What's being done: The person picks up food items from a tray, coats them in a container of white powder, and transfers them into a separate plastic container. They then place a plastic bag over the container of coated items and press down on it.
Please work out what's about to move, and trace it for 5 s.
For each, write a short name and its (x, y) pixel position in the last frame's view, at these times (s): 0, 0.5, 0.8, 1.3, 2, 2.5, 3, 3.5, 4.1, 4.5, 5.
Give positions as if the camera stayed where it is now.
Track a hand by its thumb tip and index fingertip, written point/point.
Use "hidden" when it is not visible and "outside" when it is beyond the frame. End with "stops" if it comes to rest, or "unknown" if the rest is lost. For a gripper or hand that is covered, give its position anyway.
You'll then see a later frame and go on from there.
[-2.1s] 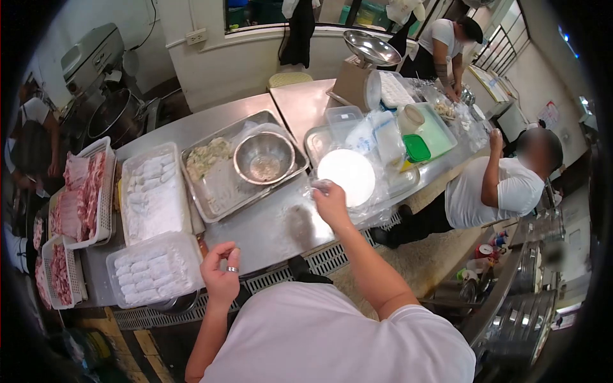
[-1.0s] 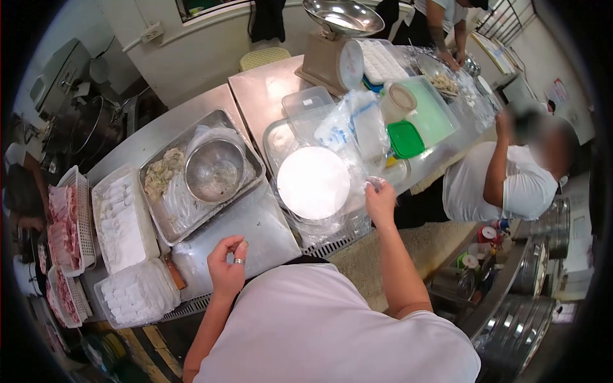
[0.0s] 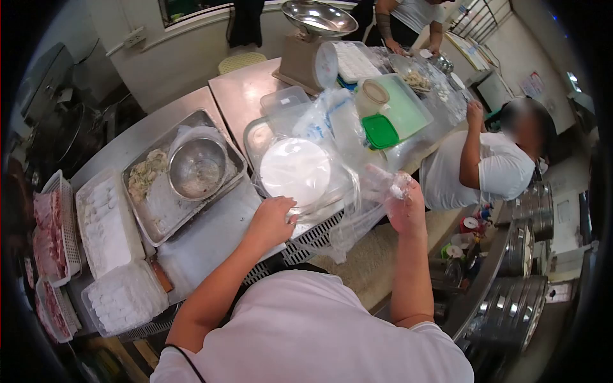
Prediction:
clear plastic sheet: (343, 196) (232, 168) (166, 194) (106, 227) (91, 248) (98, 282) (101, 274) (126, 270) (101, 300) (79, 306) (100, 299)
left hand: (297, 224)/(293, 198) (190, 176)/(194, 174) (139, 217)/(144, 217) (83, 258)/(86, 256) (75, 283)/(79, 279) (79, 295)/(83, 291) (86, 298)/(89, 292) (97, 306)/(106, 289) (81, 305)/(83, 301) (66, 305)/(66, 303) (93, 329)/(92, 328)
right hand: (398, 187)/(390, 176) (296, 131)/(269, 146) (231, 197)/(229, 206) (244, 180)/(251, 176) (143, 248)/(150, 248) (174, 252)/(183, 246) (163, 273)/(165, 260) (120, 247)/(116, 245) (96, 272)/(93, 271) (74, 283)/(73, 278) (118, 311)/(121, 309)

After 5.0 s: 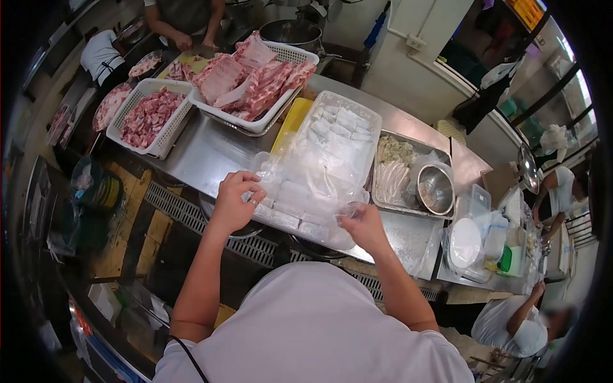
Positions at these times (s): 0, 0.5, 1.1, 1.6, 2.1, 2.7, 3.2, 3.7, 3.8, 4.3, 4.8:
clear plastic sheet: (308, 187) (305, 198) (306, 199) (305, 197) (336, 219) (352, 198) (307, 206) (301, 200) (298, 199) (301, 203) (311, 204)
left hand: (260, 195)/(259, 192) (258, 204)/(253, 206) (265, 205)/(261, 204) (293, 174)/(284, 168) (295, 206)/(280, 202) (339, 216)/(337, 202) (266, 177)/(258, 158) (264, 170)/(264, 155) (264, 169)/(266, 155) (275, 198)/(280, 184) (285, 207)/(280, 181)
right hand: (339, 218)/(339, 219) (332, 224)/(334, 222) (348, 207)/(352, 197) (327, 223)/(322, 217) (352, 203)/(348, 196) (379, 161)/(380, 159) (353, 195)/(357, 195) (311, 225)/(307, 207) (309, 218)/(305, 203) (323, 207)/(321, 193) (353, 206)/(354, 203)

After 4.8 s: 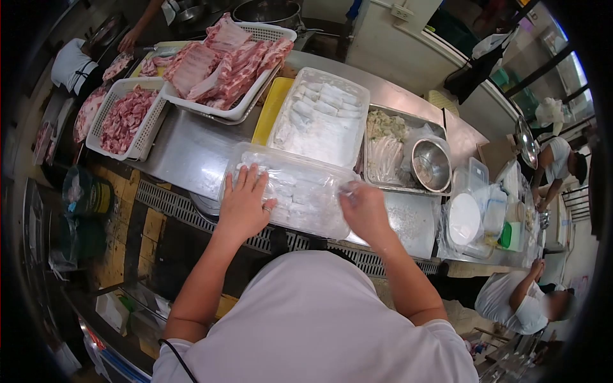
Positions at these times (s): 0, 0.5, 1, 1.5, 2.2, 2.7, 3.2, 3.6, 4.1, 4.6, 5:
powder-coated food roll: hidden hidden hidden hidden hidden (313, 133) (327, 132) (309, 143) (330, 136) (319, 148) (317, 138)
left hand: (270, 200)/(263, 173) (277, 205)/(270, 183) (278, 205)/(274, 184) (277, 204)/(267, 177) stops
right hand: (343, 195)/(344, 191) (330, 199)/(333, 193) (314, 209)/(309, 195) (330, 169)/(328, 152) (295, 147)/(290, 134) (312, 143)/(312, 138) (327, 133)/(322, 130) (308, 142)/(312, 135) (334, 142)/(324, 136) (313, 148)/(327, 143) (314, 146)/(315, 137)

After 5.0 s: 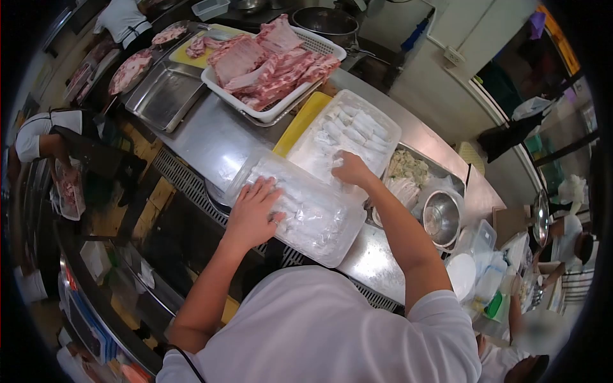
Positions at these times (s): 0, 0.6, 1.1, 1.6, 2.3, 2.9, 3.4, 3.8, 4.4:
powder-coated food roll: (338, 163) (305, 162) (263, 202) (260, 203) (243, 201) stops
powder-coated food roll: hidden hidden hidden hidden (329, 135) (313, 151) (353, 153) (344, 155) (345, 161)
left hand: (280, 214)/(279, 191) (278, 235)/(277, 225) (225, 237)/(222, 234) (240, 219)/(235, 197) (237, 224)/(232, 209) (253, 253)/(247, 241) (268, 243)/(266, 232) (278, 236)/(280, 226) (264, 239)/(265, 229)
right hand: (333, 170)/(337, 161) (305, 170)/(304, 155) (258, 212)/(252, 196) (265, 213)/(257, 202) (323, 140)/(334, 132) (315, 158)/(318, 142) (350, 162)/(353, 155) (340, 160)/(344, 154) (341, 165)/(344, 155)

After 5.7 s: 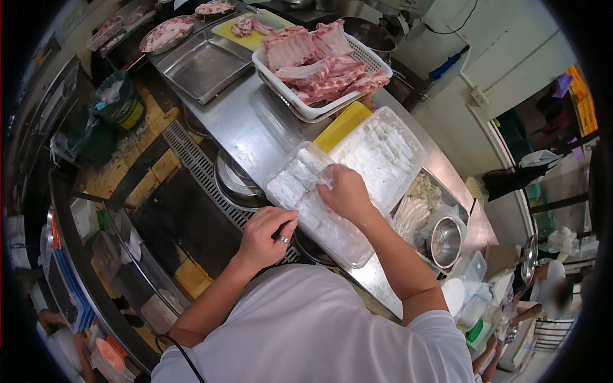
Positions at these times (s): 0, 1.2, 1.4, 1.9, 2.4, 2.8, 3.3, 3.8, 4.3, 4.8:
powder-coated food roll: (324, 178) (304, 168) (301, 174) stops
powder-coated food roll: hidden hidden hidden (359, 159) (376, 173) (387, 161) (335, 171) (322, 156) (312, 157) (313, 157)
left hand: (292, 222)/(295, 214) (294, 215)/(297, 207) (303, 212)/(306, 204) (312, 219)/(316, 212) (317, 182)/(321, 166) (314, 181)/(316, 167) (306, 188)/(310, 171) (290, 168)/(296, 154) (295, 175)/(298, 155) (320, 190)/(320, 163)
right hand: (321, 189)/(325, 176) (302, 188)/(303, 176) (332, 165)/(330, 156) (356, 170)/(358, 163) (377, 182)/(376, 171) (383, 167)/(382, 161) (336, 181)/(336, 166) (325, 176)/(323, 161) (304, 186)/(311, 170) (366, 187)/(361, 183)

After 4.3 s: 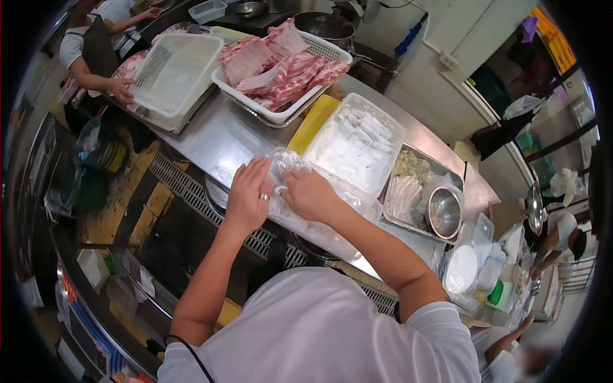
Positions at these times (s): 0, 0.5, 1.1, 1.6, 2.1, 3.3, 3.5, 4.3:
powder-coated food roll: hidden hidden (339, 154) (345, 158) (362, 157) (367, 160) (347, 157) (351, 166)
left hand: (269, 183)/(268, 163) (299, 192)/(294, 165) (333, 216)/(328, 197) (334, 216)/(329, 198) (332, 220)/(329, 200) stops
right hand: (283, 192)/(287, 174) (349, 177)/(344, 174) (339, 164)/(345, 156) (343, 167)/(346, 156) (366, 166)/(361, 159) (362, 162)/(367, 160) (343, 161)/(352, 152) (352, 167)/(357, 165)

